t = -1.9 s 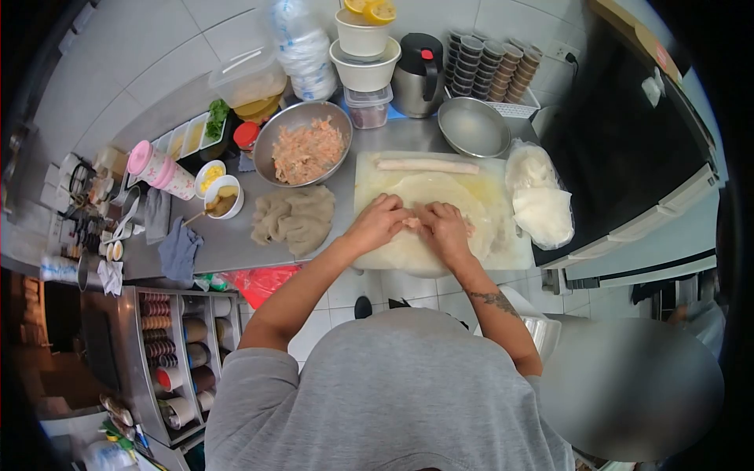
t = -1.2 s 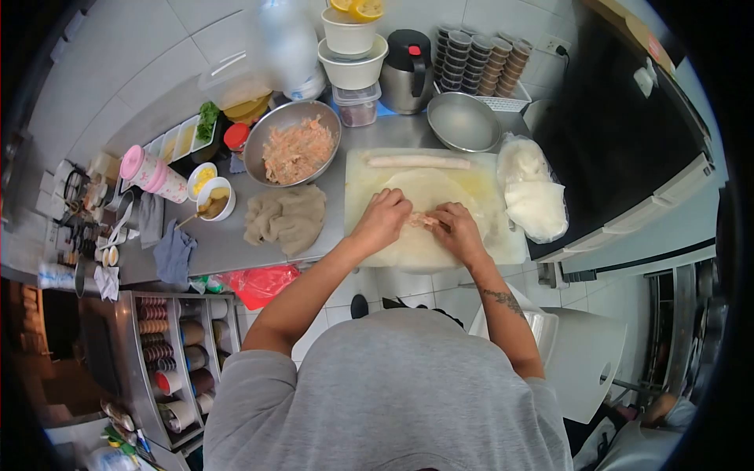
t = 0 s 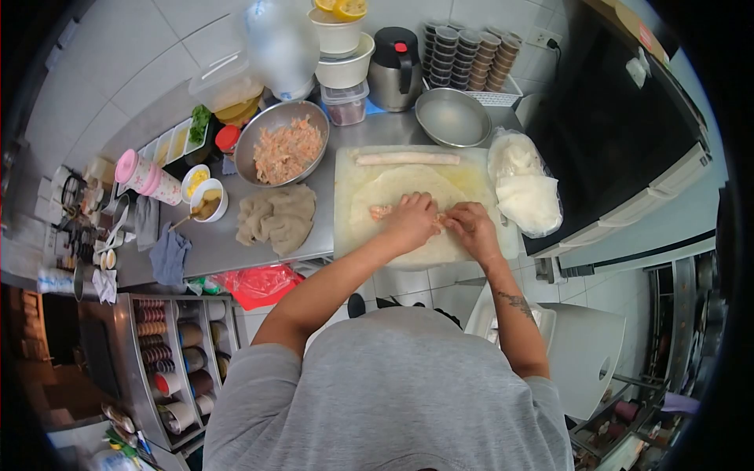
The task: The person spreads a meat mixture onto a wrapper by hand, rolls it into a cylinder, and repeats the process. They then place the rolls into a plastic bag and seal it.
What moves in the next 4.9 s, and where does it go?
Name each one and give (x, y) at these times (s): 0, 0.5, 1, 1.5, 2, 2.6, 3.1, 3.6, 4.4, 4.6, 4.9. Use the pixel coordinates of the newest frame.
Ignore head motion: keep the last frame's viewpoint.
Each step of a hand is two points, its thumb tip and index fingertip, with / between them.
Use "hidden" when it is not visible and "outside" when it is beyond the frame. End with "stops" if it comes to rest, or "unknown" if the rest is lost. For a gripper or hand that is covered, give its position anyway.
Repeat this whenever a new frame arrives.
left hand: (434, 227)/(436, 207) (429, 227)/(431, 211) (403, 225)/(405, 213) (388, 220)/(390, 208) (370, 217)/(377, 202) (373, 214)/(376, 208) (384, 213)/(386, 207) (383, 214)/(388, 203) (279, 144)/(282, 138) (279, 147)/(281, 144) (263, 146)/(263, 144)
right hand: (450, 229)/(448, 208) (452, 224)/(453, 205) (429, 232)/(429, 204) (407, 220)/(406, 203) (384, 220)/(383, 204) (438, 191)/(436, 169) (473, 226)/(474, 200) (432, 233)/(429, 203) (458, 228)/(459, 211) (449, 224)/(450, 209) (450, 224)/(451, 209)

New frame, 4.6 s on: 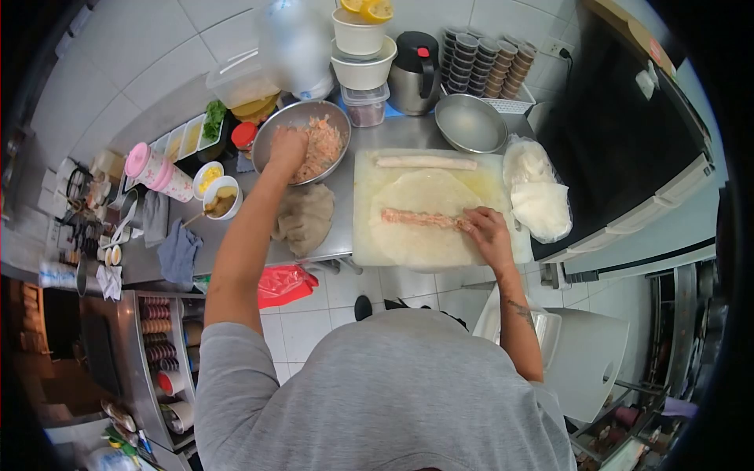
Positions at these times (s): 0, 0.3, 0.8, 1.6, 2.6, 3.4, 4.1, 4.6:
left hand: (297, 146)/(299, 143) (282, 144)/(281, 142) (389, 208)/(395, 204) (391, 227)/(394, 200) (414, 214)/(418, 210) (418, 190)/(417, 188) (407, 227)/(417, 210) (400, 226)/(403, 212)
right hand: (466, 228)/(468, 213) (467, 228)/(468, 214) (424, 223)/(422, 209) (435, 230)/(432, 207) (463, 245)/(462, 211) (475, 212)/(481, 198) (428, 235)/(429, 209) (451, 232)/(451, 211)

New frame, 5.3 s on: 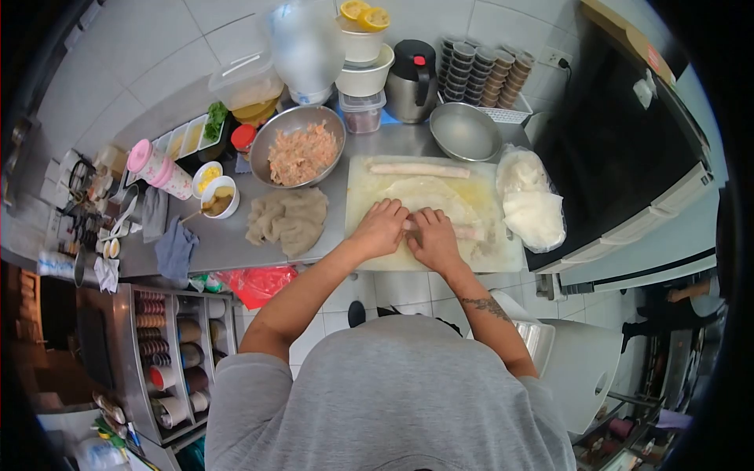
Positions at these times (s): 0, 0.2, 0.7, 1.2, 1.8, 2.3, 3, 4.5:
thin round spring roll wrapper: (418, 220) (417, 221) (417, 222) (416, 222) (425, 221) (425, 217) (426, 212) (427, 202)
left hand: (403, 232)/(405, 218) (399, 234)/(401, 220) (384, 230)/(385, 218) (393, 232)/(397, 216) (410, 224)/(414, 216) (409, 222)/(421, 214) (405, 216)/(423, 204) (394, 208)/(415, 194)
right hand: (411, 239)/(412, 219) (423, 239)/(423, 219) (450, 245)/(449, 224) (433, 244)/(432, 221) (447, 231)/(446, 224) (442, 229)/(436, 215) (443, 228)/(435, 208) (449, 213)/(444, 197)

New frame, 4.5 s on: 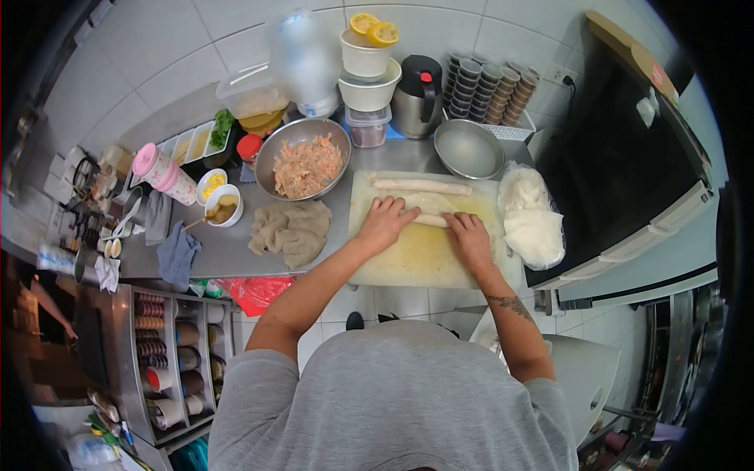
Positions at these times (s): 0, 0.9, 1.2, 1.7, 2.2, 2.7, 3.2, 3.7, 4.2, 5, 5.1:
thin round spring roll wrapper: (429, 219) (429, 228) (429, 224) (426, 220) (423, 210) (422, 206) (444, 201) (449, 205) (458, 206) (477, 204) (474, 202)
left hand: (396, 223)/(417, 211) (396, 238)/(417, 224) (396, 231)/(415, 218) (395, 225)/(413, 212) (399, 218)/(411, 203) (410, 211)/(412, 201) (440, 200)/(443, 186) (447, 180)/(451, 171) (452, 182)/(473, 176) (476, 140)/(495, 135) (475, 161)/(492, 159)
right hand: (450, 230)/(446, 214) (456, 242)/(445, 222) (456, 241)/(444, 221) (455, 231)/(443, 211) (439, 218)/(433, 200) (422, 214)/(425, 198) (421, 196)/(427, 175) (429, 181)/(430, 178) (448, 172)/(444, 178) (477, 151)/(475, 167) (473, 151)/(470, 164)

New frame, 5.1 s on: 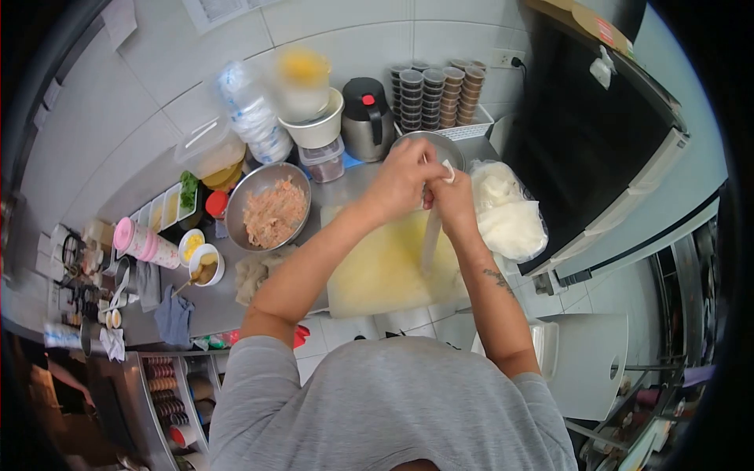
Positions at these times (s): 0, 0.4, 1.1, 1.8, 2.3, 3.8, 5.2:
thin round spring roll wrapper: (435, 220) (418, 237) (409, 249) (404, 240) (393, 240) (440, 226) (397, 252)
left hand: (427, 179)/(443, 173) (413, 191)/(412, 182) (391, 211)/(410, 204) (367, 243)/(375, 228) (382, 241)/(385, 219) (410, 177)/(418, 173) (388, 224)/(393, 212)
right hand: (423, 168)/(424, 182) (395, 202)/(400, 211) (392, 199)/(390, 209) (432, 242)/(415, 242) (368, 247)/(371, 244) (422, 196)/(437, 193) (371, 233)/(374, 233)

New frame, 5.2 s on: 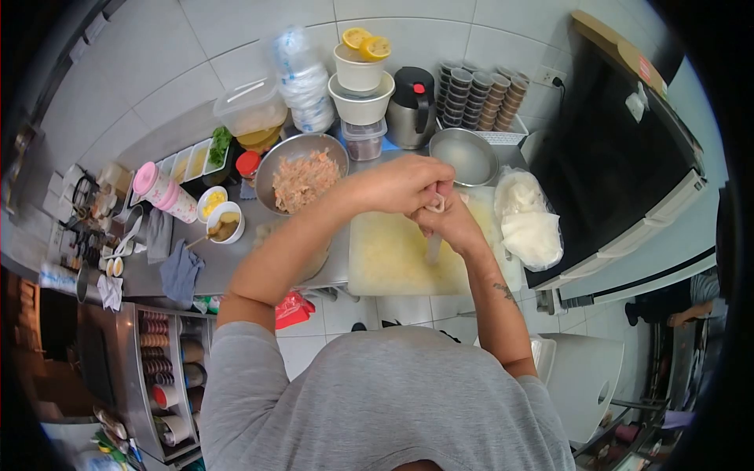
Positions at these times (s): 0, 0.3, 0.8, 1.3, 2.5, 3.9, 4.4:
thin round spring roll wrapper: (435, 232) (433, 232) (433, 229) (438, 231) (413, 205) (419, 205) (424, 206)
left hand: (431, 204)/(438, 193) (432, 218)/(442, 199) (427, 208)/(443, 191) (443, 210)/(472, 184) (371, 208)/(364, 190) (375, 213)/(381, 197) (400, 226)/(398, 212)
right hand: (412, 210)/(415, 210) (414, 207)/(414, 204) (419, 192)/(419, 199) (436, 182)/(436, 184) (449, 214)/(458, 191) (464, 217)/(462, 200) (526, 225)/(526, 223)

